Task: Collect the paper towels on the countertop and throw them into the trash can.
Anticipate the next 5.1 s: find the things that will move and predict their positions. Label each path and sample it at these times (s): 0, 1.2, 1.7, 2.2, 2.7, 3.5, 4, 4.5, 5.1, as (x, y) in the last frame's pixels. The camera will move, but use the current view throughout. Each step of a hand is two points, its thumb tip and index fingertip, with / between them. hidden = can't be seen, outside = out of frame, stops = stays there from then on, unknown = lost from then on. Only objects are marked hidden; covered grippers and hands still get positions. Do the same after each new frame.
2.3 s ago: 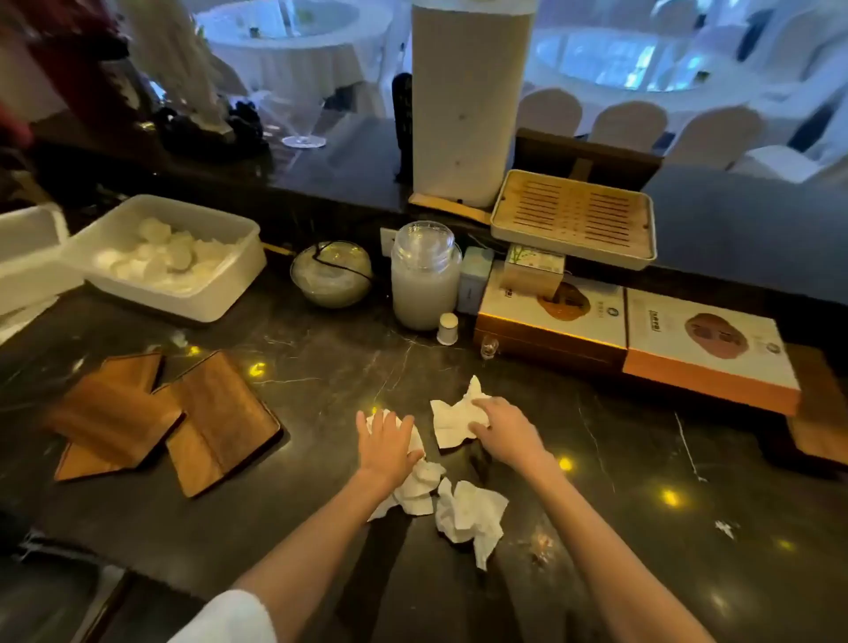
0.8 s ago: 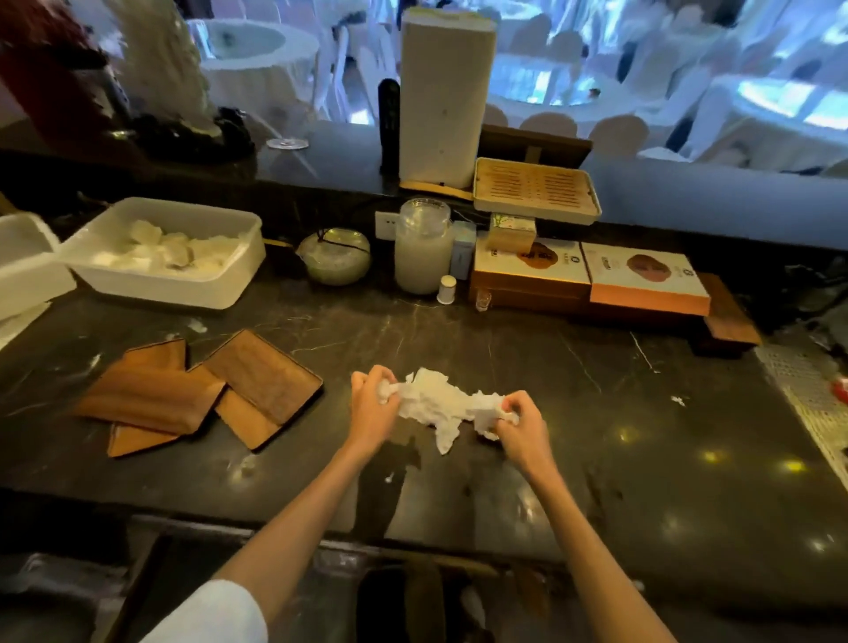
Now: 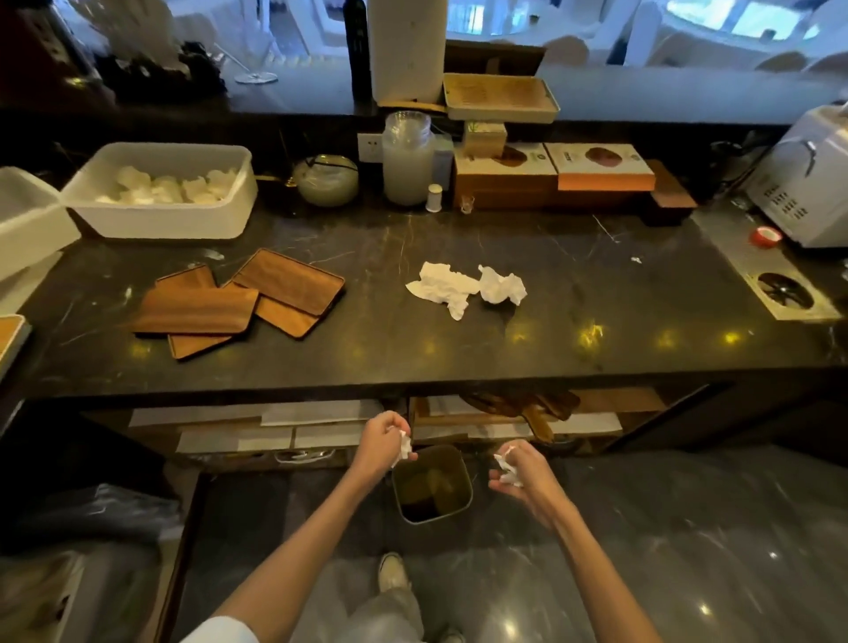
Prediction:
crumpled white paper towel: (403, 447) (423, 487) (426, 478) (452, 472) hidden hidden hidden hidden hidden
crumpled white paper towel: (507, 468) (455, 511) (441, 489) (462, 480) hidden hidden hidden hidden hidden
crumpled white paper towel: (444, 286) (444, 286) (444, 286) (444, 286) (444, 286) (444, 286) (449, 282) (444, 305) (415, 351)
crumpled white paper towel: (501, 286) (501, 286) (501, 286) (501, 286) (501, 286) (501, 286) (494, 284) (494, 308) (495, 320)
left hand: (401, 430)/(410, 433) (424, 485)/(427, 487) (418, 501)/(431, 478) (445, 505)/(452, 484) (541, 472)/(544, 439) (441, 273)/(434, 260) (461, 279)/(453, 263) (455, 304)/(445, 297) (413, 339)/(415, 337)
right hand: (505, 460)/(495, 455) (450, 507)/(455, 504) (431, 508)/(451, 480) (472, 551)/(495, 516) (589, 517)/(603, 476) (523, 282)/(528, 261) (500, 282)/(492, 257) (506, 302)/(500, 294) (495, 313)/(489, 319)

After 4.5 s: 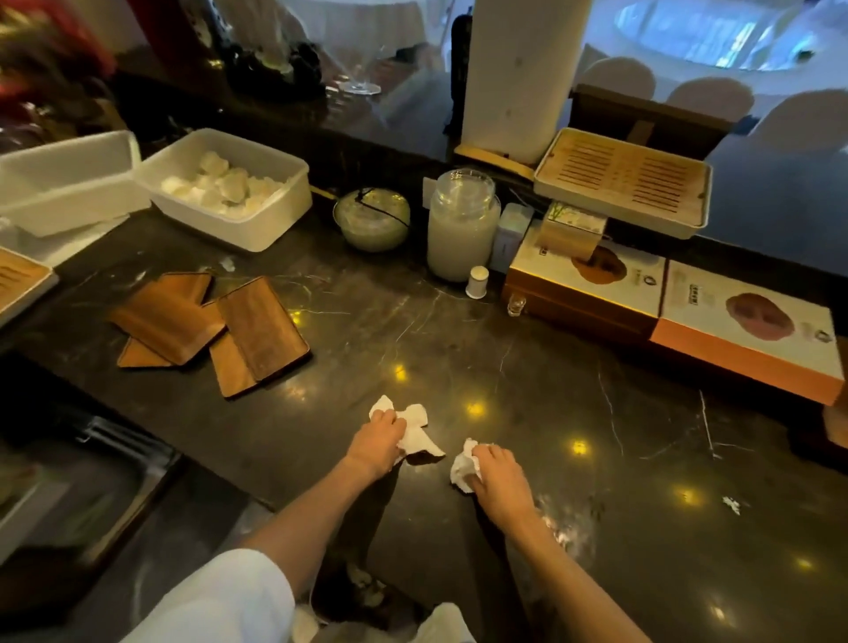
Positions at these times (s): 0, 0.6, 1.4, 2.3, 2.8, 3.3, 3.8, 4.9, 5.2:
crumpled white paper towel: (409, 428) (310, 488) outside (350, 628) (351, 581) (358, 591) (366, 602) hidden hidden
crumpled white paper towel: (465, 467) (424, 505) outside outside (356, 627) (362, 589) (374, 626) hidden hidden
left hand: (403, 447)/(401, 427) (294, 484)/(309, 478) (161, 630)/(180, 642) (346, 633)/(351, 639) (350, 586)/(355, 588) (349, 584)/(374, 574) (345, 593)/(350, 587) outside/(225, 632) (182, 598)/(208, 564)
right hand: (471, 476)/(473, 457) (421, 502)/(406, 507) outside outside (354, 622)/(364, 619) (355, 596)/(382, 583) outside outside outside/(323, 621)

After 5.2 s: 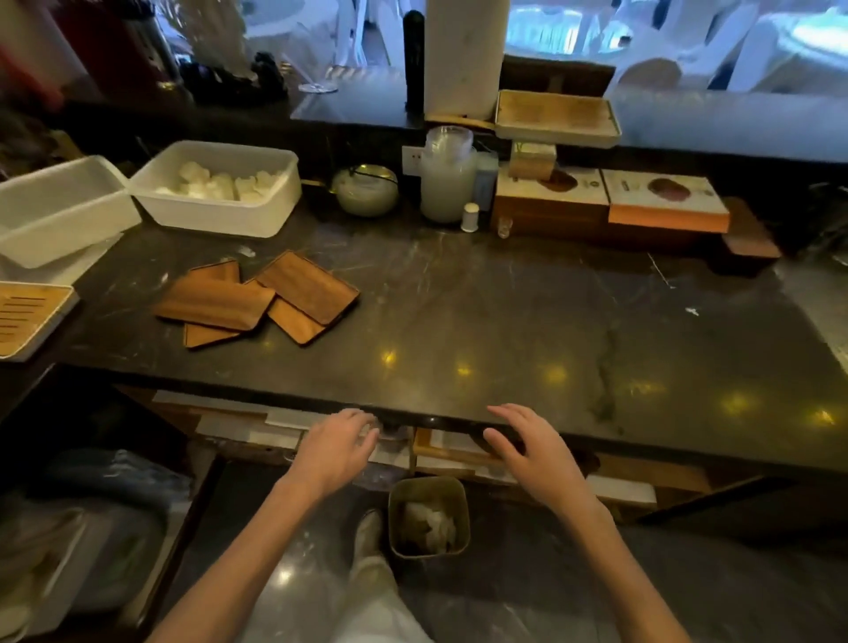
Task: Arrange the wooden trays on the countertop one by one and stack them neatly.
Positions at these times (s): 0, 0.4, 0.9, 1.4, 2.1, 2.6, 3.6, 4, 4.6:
rectangular wooden tray: (307, 286) (307, 286) (307, 286) (307, 286) (309, 284) (353, 279) (471, 329) (471, 325) (477, 318)
left hand: (379, 431)/(378, 417) (374, 315)/(376, 312) (393, 274)/(395, 270) (312, 285)/(312, 292) (266, 255)/(268, 259) (299, 255)/(302, 254) (419, 323)/(415, 318) (436, 346)/(440, 320) (432, 357)/(437, 333)
right hand: (489, 433)/(489, 405) (448, 326)/(453, 313) (490, 287)/(492, 283) (412, 269)/(409, 269) (341, 300)/(343, 301) (397, 291)/(391, 291) (526, 329)/(528, 322) (503, 355)/(513, 332) (502, 363)/(510, 339)

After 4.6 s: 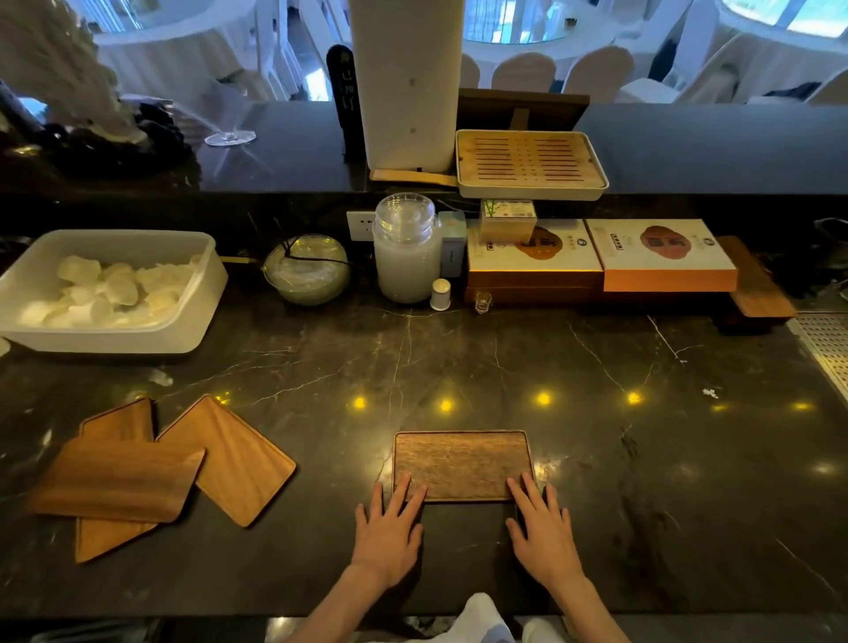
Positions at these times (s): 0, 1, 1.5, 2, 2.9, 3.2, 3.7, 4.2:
rectangular wooden tray: (231, 459) (230, 457) (320, 428) (464, 472) stops
left hand: (420, 524)/(423, 482) (182, 427)/(181, 421) (246, 397)/(252, 392) (382, 474)/(384, 462) (402, 461)/(396, 459) (400, 464)/(396, 458) (400, 474)/(405, 459) (400, 475)/(400, 456)
right hand: (509, 518)/(513, 476) (280, 498)/(277, 496) (371, 448)/(373, 449) (532, 463)/(535, 452) (531, 453)/(531, 442) (530, 453)/(531, 441) (535, 462)/(536, 446) (519, 470)/(534, 443)

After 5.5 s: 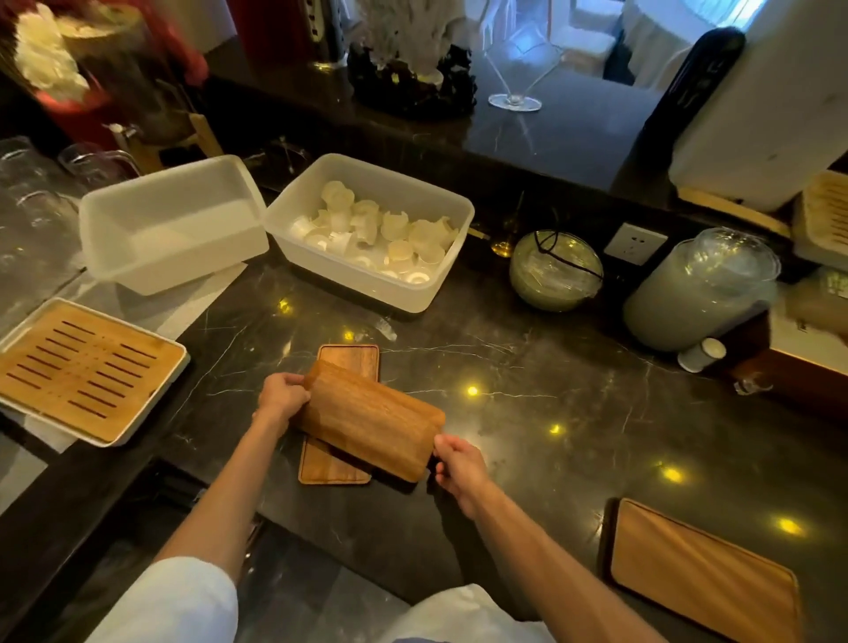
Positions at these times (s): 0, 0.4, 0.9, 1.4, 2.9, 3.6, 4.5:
rectangular wooden tray: (370, 419) (540, 423) (723, 601) (720, 579) (716, 583) (728, 587) (727, 586)
left hand: (306, 396)/(302, 379) (449, 371)/(458, 362) (630, 536)/(641, 518) (642, 537)/(654, 521) (635, 545)/(628, 528) (657, 509)/(656, 496) (648, 514)/(641, 493)
right hand: (436, 444)/(429, 447) (635, 485)/(613, 474) outside (815, 633)/(809, 606) (799, 614)/(808, 594) (781, 590)/(798, 545) (790, 591)/(774, 561)

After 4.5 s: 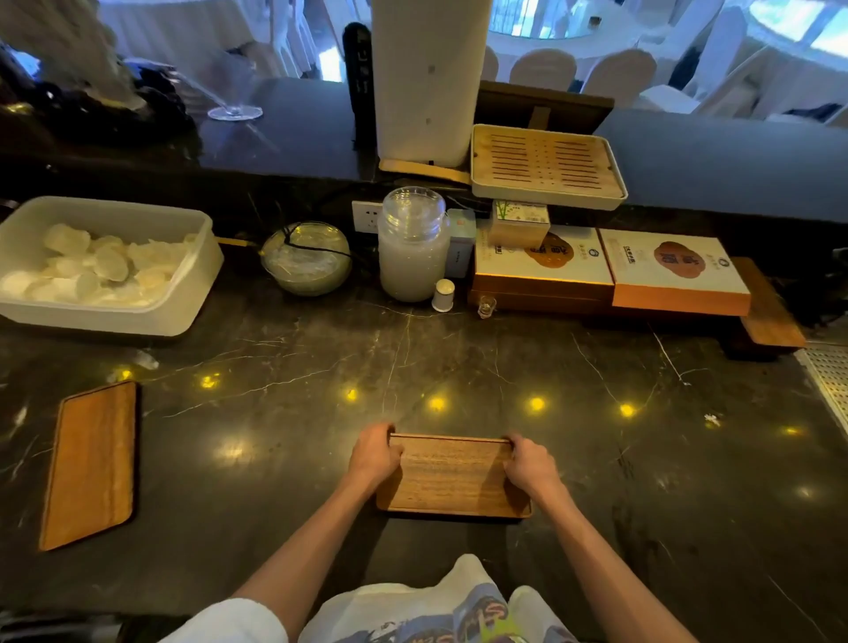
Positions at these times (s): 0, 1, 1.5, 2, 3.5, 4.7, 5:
rectangular wooden tray: (453, 475) (436, 472) (436, 472) (436, 472) hidden hidden hidden
rectangular wooden tray: (90, 464) (71, 465) (163, 419) (340, 473) (456, 475) (452, 457) (451, 465)
left hand: (400, 441)/(398, 426) (54, 530)/(45, 524) (69, 476)/(89, 462) (259, 445)/(277, 445) (381, 450)/(369, 436) (379, 465)/(382, 439) (428, 481)/(426, 443)
right hand: (509, 458)/(504, 440) (100, 516)/(121, 495) (186, 461)/(191, 450) (421, 480)/(419, 475) (531, 484)/(555, 462) (494, 484)/(509, 449) (463, 482)/(474, 451)

